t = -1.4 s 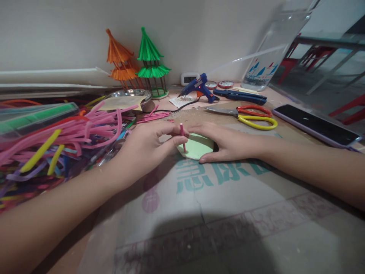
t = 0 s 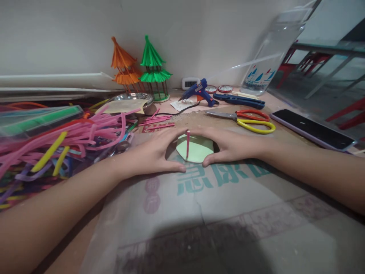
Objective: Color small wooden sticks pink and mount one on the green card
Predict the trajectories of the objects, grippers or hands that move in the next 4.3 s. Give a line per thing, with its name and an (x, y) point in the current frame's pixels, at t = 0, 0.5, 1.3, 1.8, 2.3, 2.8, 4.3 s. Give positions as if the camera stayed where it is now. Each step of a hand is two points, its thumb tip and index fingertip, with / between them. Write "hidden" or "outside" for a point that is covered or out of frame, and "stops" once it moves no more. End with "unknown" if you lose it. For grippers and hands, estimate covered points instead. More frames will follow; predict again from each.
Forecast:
small pink wooden stick: (188, 145) (193, 146) (197, 143) (197, 144) (197, 144) (197, 144) (181, 133)
left hand: (188, 170)/(191, 129) (186, 161)/(188, 137) (189, 156)/(187, 143) (188, 155)/(187, 143) (189, 155)/(186, 145) (190, 154)/(185, 145) (161, 117)/(184, 117)
right hand: (204, 168)/(183, 134) (206, 155)/(187, 133) (207, 132)/(197, 130) (205, 133)/(194, 131) (210, 132)/(197, 115) (213, 126)/(199, 108) (201, 134)/(195, 131)

